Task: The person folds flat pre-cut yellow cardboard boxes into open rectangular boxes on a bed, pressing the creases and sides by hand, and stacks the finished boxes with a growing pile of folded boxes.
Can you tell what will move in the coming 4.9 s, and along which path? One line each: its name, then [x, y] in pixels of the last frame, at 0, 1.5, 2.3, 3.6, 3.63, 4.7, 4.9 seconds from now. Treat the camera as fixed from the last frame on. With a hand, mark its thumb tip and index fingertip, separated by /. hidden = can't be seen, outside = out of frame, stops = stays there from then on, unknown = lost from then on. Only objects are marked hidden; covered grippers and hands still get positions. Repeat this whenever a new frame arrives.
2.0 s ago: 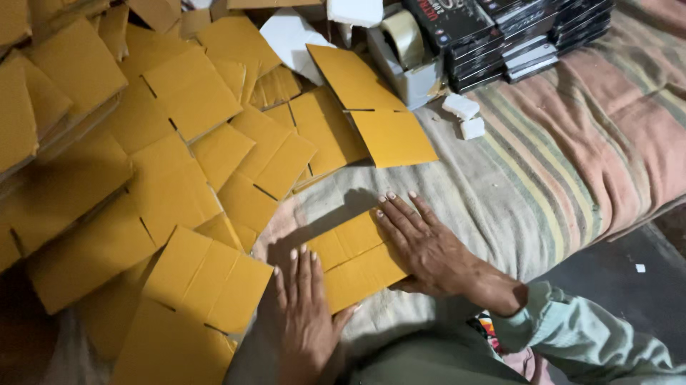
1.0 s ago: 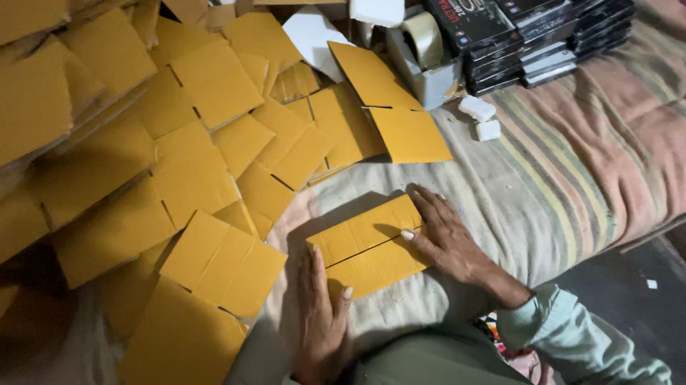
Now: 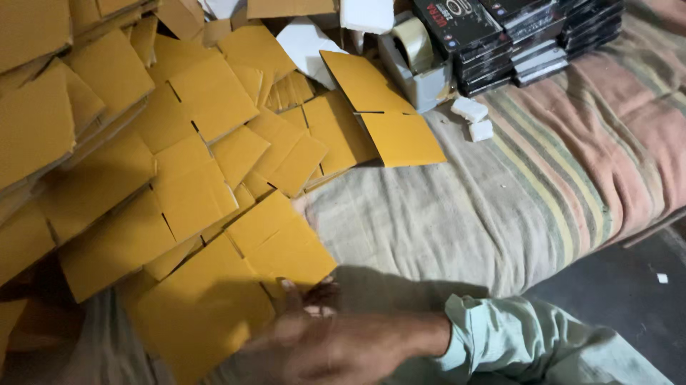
yellow cardboard box: [236, 283] [354, 292] [330, 258] [335, 245] [337, 243] [343, 243] [345, 245]
flat yellow cardboard blank: [150, 219] [155, 238] [151, 284] stops
left hand: [280, 297]/[299, 274] [252, 228]/[262, 225] [248, 305]/[257, 306] [266, 337]/[254, 277] [270, 338]/[254, 275] [313, 300]/[274, 266] [310, 300]/[277, 269]
right hand: [319, 361]/[297, 342] [397, 233]/[404, 230] [424, 215]/[419, 208] [386, 288]/[394, 202] [389, 286]/[395, 199] [360, 206]/[357, 202] [361, 218]/[354, 201]

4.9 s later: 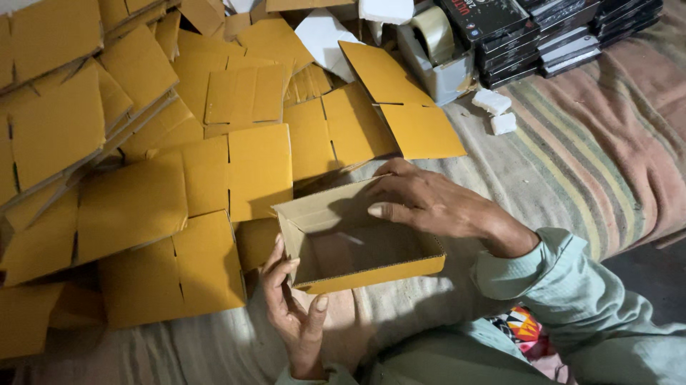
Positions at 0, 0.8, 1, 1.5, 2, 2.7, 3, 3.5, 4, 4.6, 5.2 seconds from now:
yellow cardboard box: [359, 237] [351, 239] [350, 237] [358, 251] [358, 252] [369, 248] [352, 256] [364, 250] [358, 255] [365, 264] [365, 238]
left hand: [324, 292]/[292, 261] [335, 274]/[306, 231] [329, 281]/[309, 233] [332, 314]/[343, 302] [324, 258]/[316, 246] [305, 268]/[299, 236] [307, 265]/[302, 234] [301, 267]/[293, 236] [302, 271]/[306, 251] [306, 283]/[312, 269] [343, 284]/[313, 263]
right hand: [376, 212]/[369, 195] [406, 181]/[387, 149] [405, 201]/[388, 175] [392, 227]/[379, 167] [418, 212]/[389, 227] [317, 299]/[305, 244] [369, 253]/[373, 200] [320, 294]/[310, 238] [400, 243]/[414, 196] [415, 259]/[414, 216] [435, 247]/[416, 169]

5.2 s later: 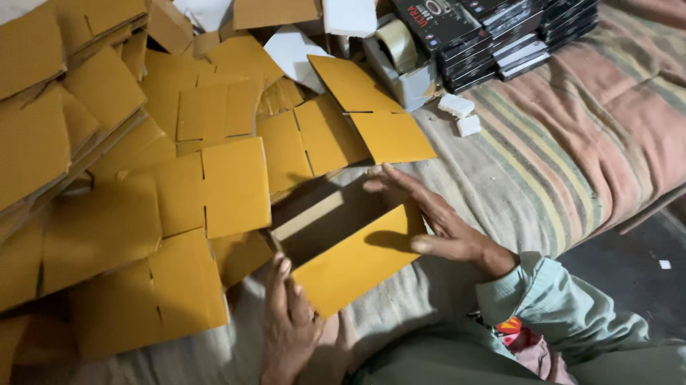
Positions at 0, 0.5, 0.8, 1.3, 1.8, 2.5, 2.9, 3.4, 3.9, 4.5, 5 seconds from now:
yellow cardboard box: [345, 244] [346, 263] [340, 258] [344, 257] [359, 252] [351, 252] [358, 246] [357, 252] [346, 255] [350, 255] [356, 251]
left hand: [328, 292]/[296, 273] [316, 310]/[291, 278] [310, 293]/[282, 256] [321, 309]/[295, 263] [328, 304]/[320, 253] [323, 266]/[311, 244] [242, 314]/[263, 250] [298, 292]/[305, 247] [305, 284]/[309, 246] [300, 283]/[302, 248] [363, 305]/[318, 258]
right hand: [412, 246]/[390, 173] [392, 258]/[373, 237] [367, 262]/[342, 213] [373, 295]/[335, 223] [433, 235]/[399, 228] [372, 231]/[381, 204] [287, 306]/[278, 255] [339, 249]/[350, 221] [346, 219]/[360, 209] [337, 239]/[347, 228] [341, 295]/[321, 247]

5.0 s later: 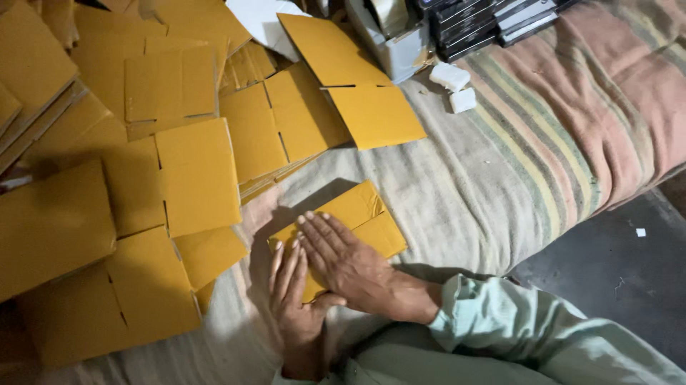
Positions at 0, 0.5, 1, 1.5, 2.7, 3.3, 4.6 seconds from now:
left hand: [348, 295]/[300, 246] [342, 286]/[300, 246] [336, 280]/[285, 237] [338, 276]/[288, 232] [313, 200]/[295, 204] [357, 286]/[302, 216] [346, 268]/[288, 232]
right hand: [326, 282]/[303, 234] [361, 278]/[348, 190] [366, 271]/[364, 180] [363, 271]/[355, 193] [325, 196]/[343, 188] [331, 275]/[312, 211] [351, 225]/[365, 173]

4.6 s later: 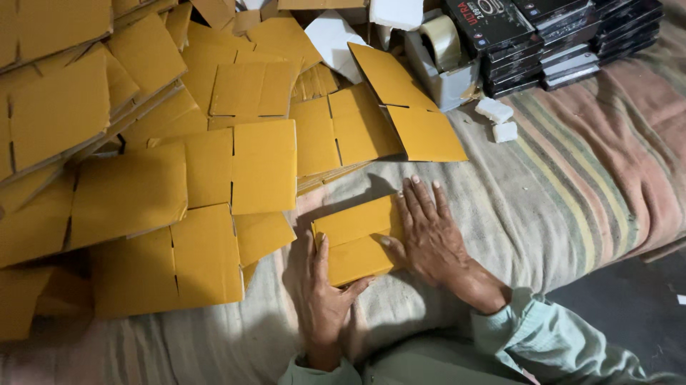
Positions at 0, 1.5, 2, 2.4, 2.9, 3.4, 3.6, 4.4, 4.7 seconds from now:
yellow cardboard box: [361, 238] [372, 237] [381, 269] [288, 212] hidden hidden hidden hidden hidden
yellow cardboard box: [407, 105] [407, 105] [407, 105] [407, 105] [407, 105] [443, 92] [515, 112] [342, 230] [350, 246]
left hand: [372, 278]/[322, 234] [376, 272]/[324, 232] [315, 260]/[318, 229] [316, 260]/[319, 245] [316, 255]/[316, 244] [328, 252]/[326, 238] [328, 252]/[327, 237] [249, 293]/[255, 250] [266, 283]/[293, 228]
right hand: [383, 237]/[401, 190] [384, 211]/[391, 174] [411, 260]/[406, 231] [337, 233]/[340, 192] [335, 280]/[323, 223] [482, 126]/[482, 124] [598, 117]/[590, 118] [438, 201]/[413, 170] [425, 255]/[415, 204]

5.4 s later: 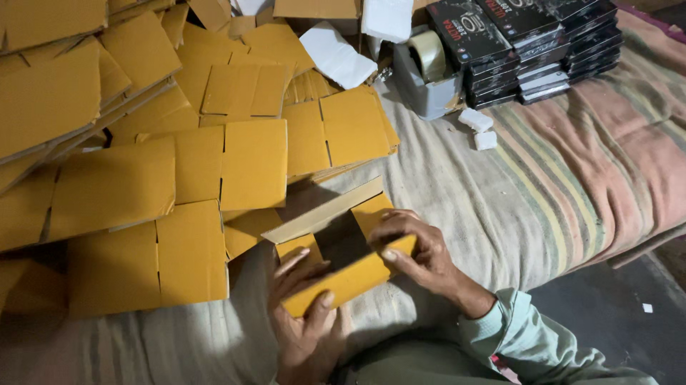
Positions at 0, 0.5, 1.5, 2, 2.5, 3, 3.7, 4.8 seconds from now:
yellow cardboard box: [338, 248] [339, 246] [341, 240] [354, 234] [356, 239] stops
left hand: [330, 288]/[323, 265] [315, 264]/[294, 238] [317, 232]/[297, 211] [326, 224]/[310, 203] [335, 213]/[327, 218] [335, 208]/[329, 213] [343, 212]/[337, 212] [344, 217]/[336, 214]
right hand: [384, 251]/[376, 231] [386, 238]/[384, 188] [373, 216]/[368, 181] [332, 234]/[328, 197] [341, 214]/[354, 204] [340, 209]/[351, 203] [347, 211]/[352, 201] [344, 215]/[346, 200]

